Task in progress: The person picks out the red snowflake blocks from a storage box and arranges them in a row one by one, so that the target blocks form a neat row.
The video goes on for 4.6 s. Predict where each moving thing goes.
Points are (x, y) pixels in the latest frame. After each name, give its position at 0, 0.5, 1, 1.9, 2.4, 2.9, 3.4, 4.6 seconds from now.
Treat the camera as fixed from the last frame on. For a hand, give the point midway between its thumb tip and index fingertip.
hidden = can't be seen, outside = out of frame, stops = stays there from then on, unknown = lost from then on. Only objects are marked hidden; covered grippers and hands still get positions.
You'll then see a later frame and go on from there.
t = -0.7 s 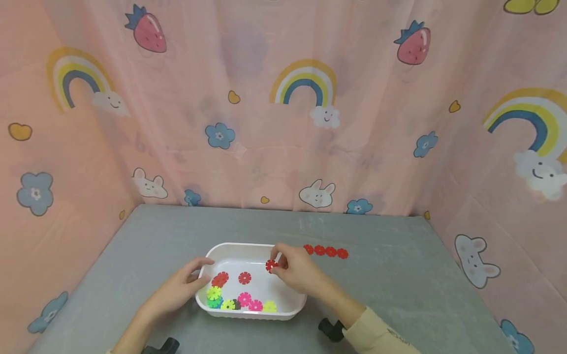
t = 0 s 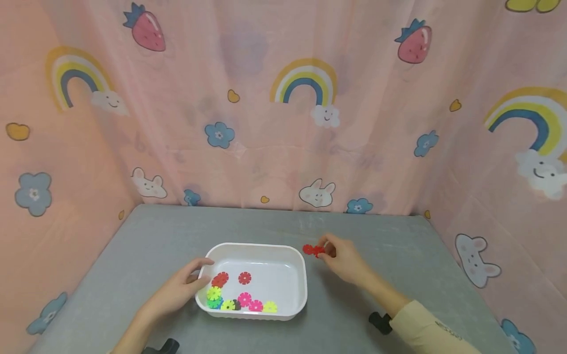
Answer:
red snowflake block: (318, 251) (349, 246) (353, 250) stops
red snowflake block: (245, 278) (245, 278) (245, 278) (245, 278) (245, 278) (245, 278) (244, 278) (258, 278)
right hand: (326, 251) (356, 246) (361, 248) (312, 238) (272, 257) (258, 275) (253, 281) (268, 274)

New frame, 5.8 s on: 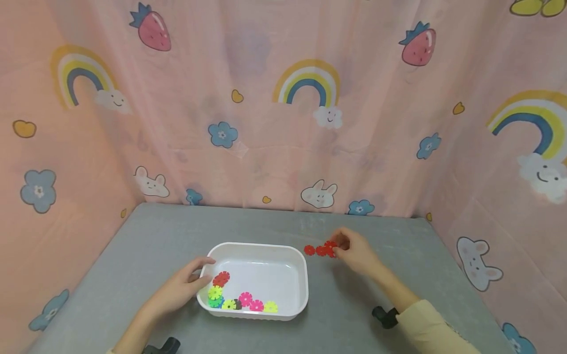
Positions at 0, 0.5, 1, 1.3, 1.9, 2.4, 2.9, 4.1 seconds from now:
red snowflake block: (330, 246) (358, 247) (366, 254) stops
right hand: (340, 245) (367, 245) (376, 250) (371, 246) (331, 241) (291, 250) (262, 259) (232, 278)

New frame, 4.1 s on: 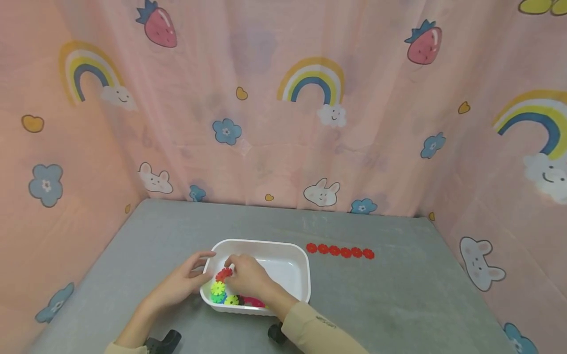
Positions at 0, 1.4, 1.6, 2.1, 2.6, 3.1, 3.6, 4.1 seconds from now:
red snowflake block: (227, 272) (244, 277) (251, 273) (269, 269) (304, 258) (346, 253) (373, 251) (379, 254)
right hand: (235, 274) (251, 276) (259, 273) (277, 267) (311, 257) (353, 251) (381, 249) (389, 250)

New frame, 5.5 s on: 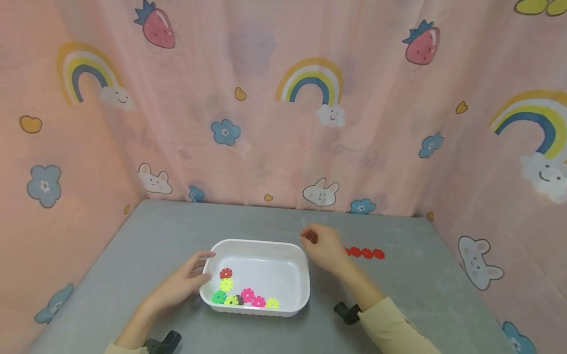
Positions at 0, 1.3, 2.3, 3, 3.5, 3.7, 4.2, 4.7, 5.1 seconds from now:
red snowflake block: (226, 273) (226, 273) (226, 274) (226, 276) (227, 277) (229, 276) (237, 271) (245, 268) (270, 260)
right hand: (308, 238) (247, 263) (237, 276) (236, 277) (240, 279) (242, 280) (246, 272) (256, 269) (282, 259)

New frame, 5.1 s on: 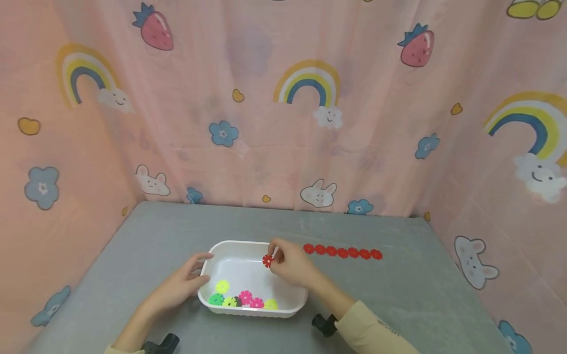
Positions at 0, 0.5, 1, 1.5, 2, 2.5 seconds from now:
red snowflake block: (268, 261) (308, 246) (353, 239) (382, 244) (387, 252) (386, 254)
right hand: (279, 260) (318, 246) (364, 237) (392, 243) (398, 250) (392, 251)

